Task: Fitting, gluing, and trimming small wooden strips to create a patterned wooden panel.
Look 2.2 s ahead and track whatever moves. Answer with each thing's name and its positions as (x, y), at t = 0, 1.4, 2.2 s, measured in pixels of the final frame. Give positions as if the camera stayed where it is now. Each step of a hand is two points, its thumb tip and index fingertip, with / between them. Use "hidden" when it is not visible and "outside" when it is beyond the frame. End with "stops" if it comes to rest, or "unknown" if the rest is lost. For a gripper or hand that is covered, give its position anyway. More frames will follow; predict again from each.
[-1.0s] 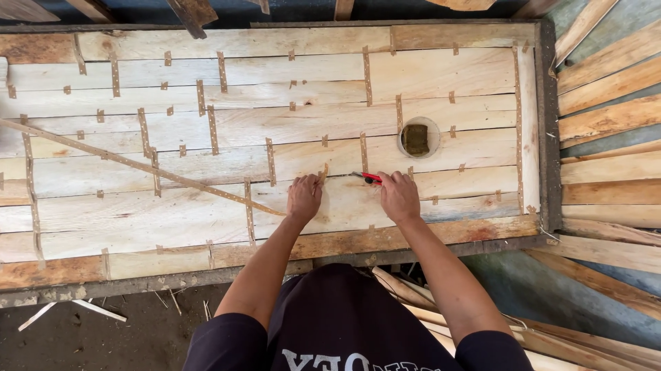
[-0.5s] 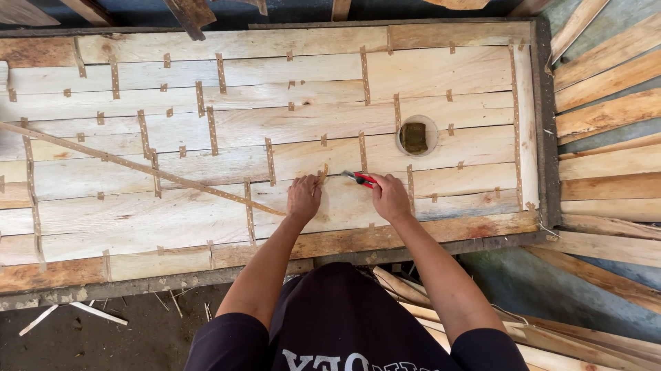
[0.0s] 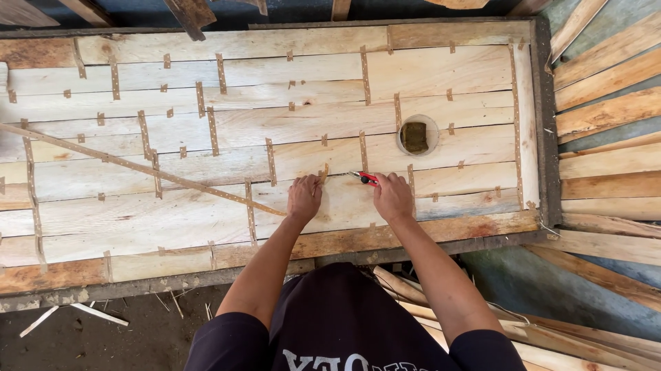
red utility knife: (369, 177) (389, 175) (389, 175)
left hand: (319, 186)/(317, 183) (312, 187)/(306, 180) (306, 187)/(305, 183)
right hand: (378, 186)/(377, 175) (346, 177)/(349, 177) (339, 192)/(343, 191)

